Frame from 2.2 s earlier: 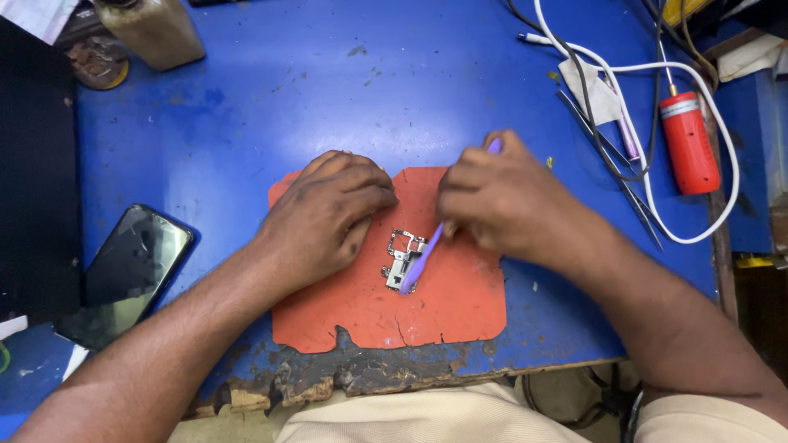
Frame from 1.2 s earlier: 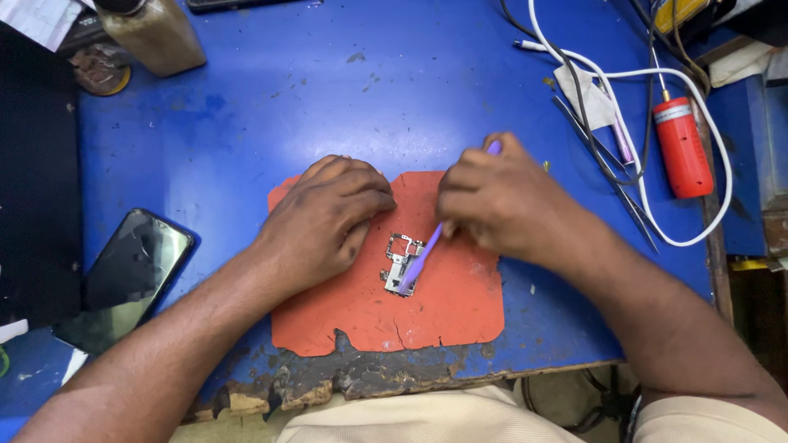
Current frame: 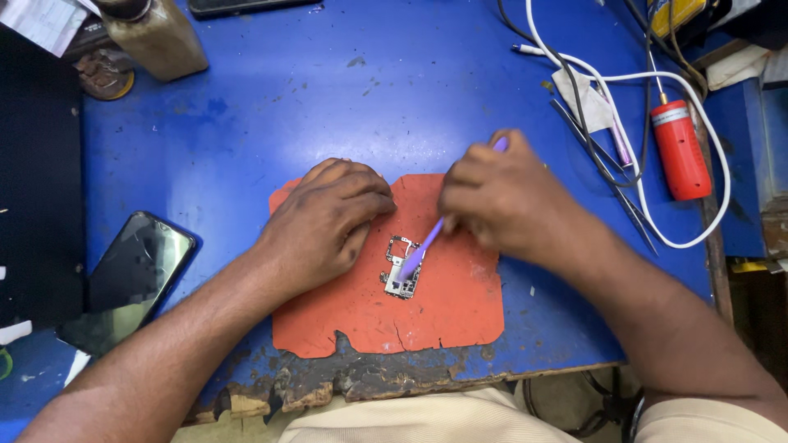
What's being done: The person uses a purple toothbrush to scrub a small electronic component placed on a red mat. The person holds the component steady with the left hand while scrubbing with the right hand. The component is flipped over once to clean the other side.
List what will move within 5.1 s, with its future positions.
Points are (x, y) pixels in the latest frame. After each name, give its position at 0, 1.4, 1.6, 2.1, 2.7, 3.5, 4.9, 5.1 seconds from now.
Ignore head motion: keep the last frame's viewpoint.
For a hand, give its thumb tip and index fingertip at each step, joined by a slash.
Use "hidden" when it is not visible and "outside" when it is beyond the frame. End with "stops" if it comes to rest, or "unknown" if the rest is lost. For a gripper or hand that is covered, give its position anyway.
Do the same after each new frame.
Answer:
purple toothbrush: (441, 224) (428, 248) (448, 211) (434, 243) (431, 244) (447, 216) stops

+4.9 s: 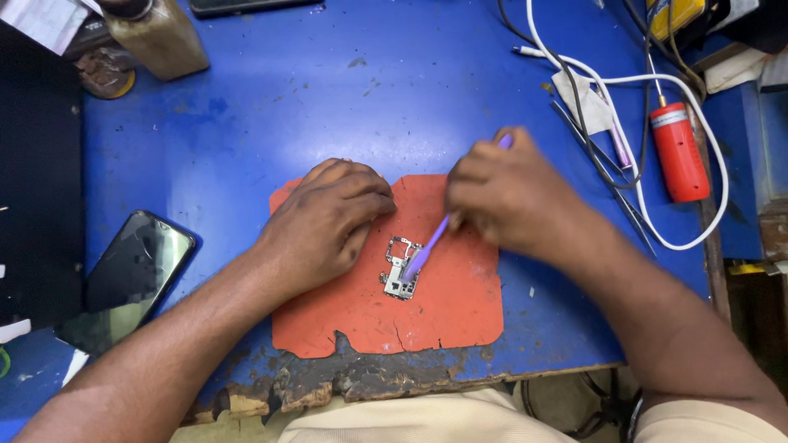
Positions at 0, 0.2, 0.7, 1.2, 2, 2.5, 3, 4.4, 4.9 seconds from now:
purple toothbrush: (446, 223) (445, 220) (428, 245) (447, 212) (421, 252) (448, 211) (435, 238) (441, 232) (442, 223)
right hand: (464, 219)/(463, 219) (457, 222)/(458, 223) (452, 225)/(452, 224) (454, 219)/(454, 222) (447, 228)/(442, 226) (452, 221)/(452, 223) (461, 225)/(453, 218) (460, 225)/(454, 223) (457, 218)/(454, 216)

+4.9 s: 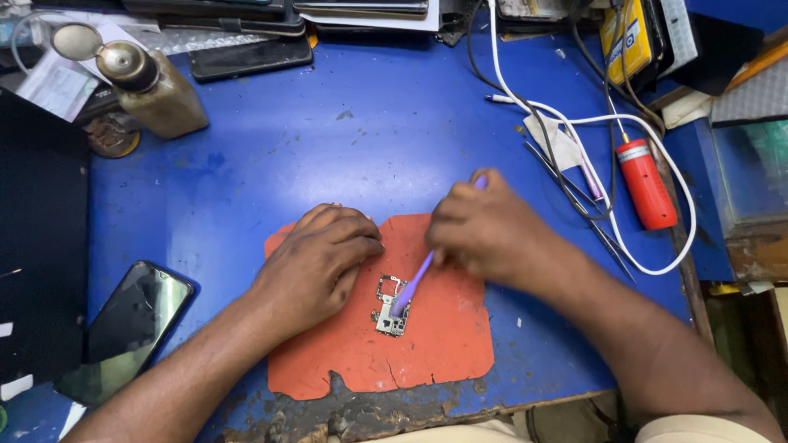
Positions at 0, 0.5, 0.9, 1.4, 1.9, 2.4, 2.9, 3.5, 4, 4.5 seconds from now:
purple toothbrush: (430, 258) (433, 256) (442, 238) (419, 280) (438, 241) (420, 279) (434, 250) (435, 251) (414, 286) (430, 249)
right hand: (444, 253)/(440, 252) (449, 256)/(439, 252) (447, 251)/(439, 248) (446, 262)/(439, 261) (449, 250)/(440, 248) (449, 263)/(441, 265) (445, 253)/(439, 254) (445, 259)/(438, 260) (446, 261)/(439, 268) (443, 251)/(438, 254)

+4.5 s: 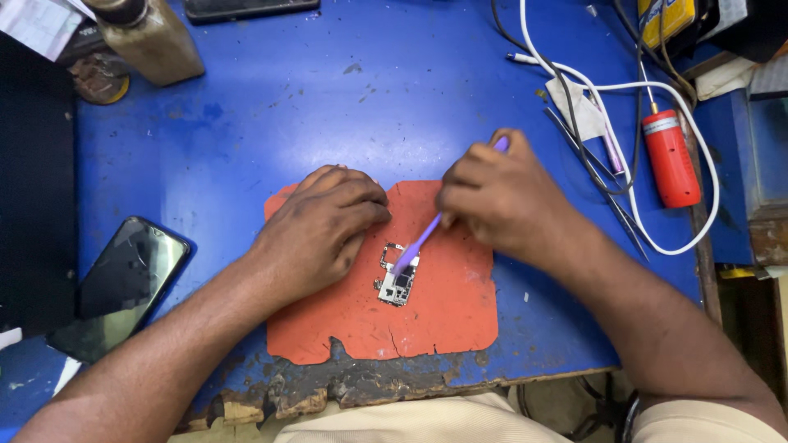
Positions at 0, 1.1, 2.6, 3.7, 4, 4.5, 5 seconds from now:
purple toothbrush: (438, 219) (419, 249) (424, 244) (438, 228) (442, 231) (430, 254) (436, 222)
right hand: (451, 222)/(447, 224) (449, 230)/(441, 234) (446, 231)/(440, 231) (454, 228)/(447, 230) (462, 236)/(452, 233) (468, 234)/(456, 233) (448, 228)/(441, 228)

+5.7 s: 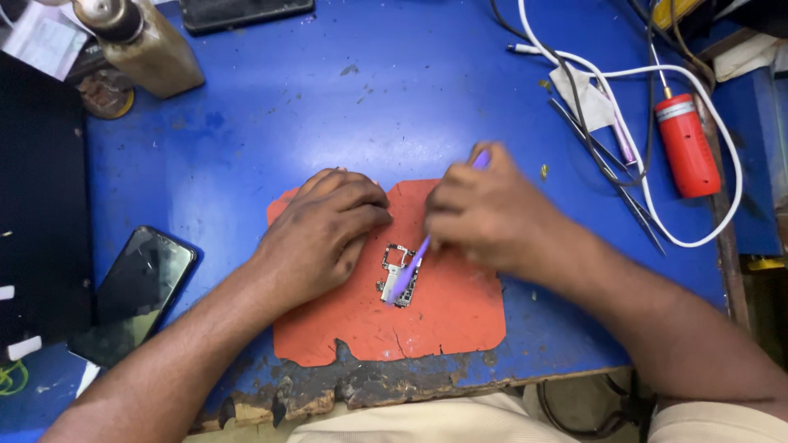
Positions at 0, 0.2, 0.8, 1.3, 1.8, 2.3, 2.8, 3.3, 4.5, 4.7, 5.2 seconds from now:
purple toothbrush: (425, 245) (443, 216) (438, 223) (420, 258) (435, 229) (429, 236) (422, 251) (438, 222) (425, 244) (422, 248) (440, 219)
left hand: (358, 231)/(383, 219) (358, 230)/(383, 219) (358, 230)/(383, 219) (363, 232)/(382, 220) (366, 234)/(383, 221) (367, 232)/(382, 219) (378, 229)/(380, 216) stops
right hand: (455, 231)/(447, 230) (452, 228)/(451, 230) (454, 227)/(441, 229) (453, 232)/(438, 232) (451, 226)/(437, 226) (448, 231)/(432, 226) (447, 232)/(430, 229) (453, 229)/(440, 232) (446, 234)/(434, 231) (448, 232)/(433, 228) (450, 228)/(441, 229)

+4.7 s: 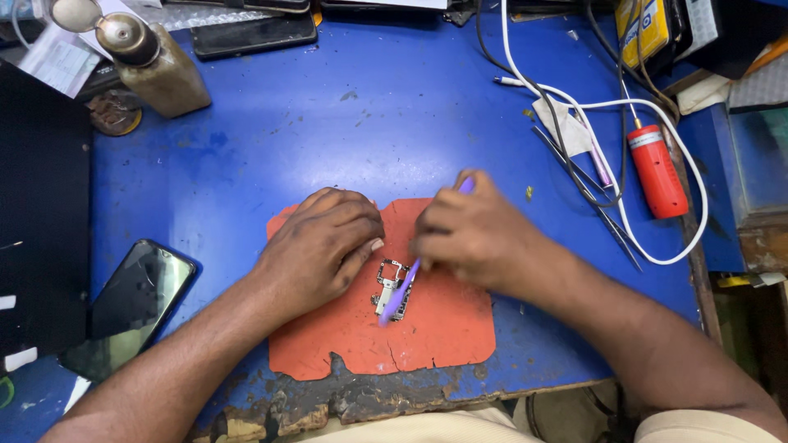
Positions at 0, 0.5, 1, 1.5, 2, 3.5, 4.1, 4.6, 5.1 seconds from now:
purple toothbrush: (416, 265) (433, 237) (413, 272) (435, 232) (419, 259) (416, 268) (425, 248) (433, 239) (419, 266)

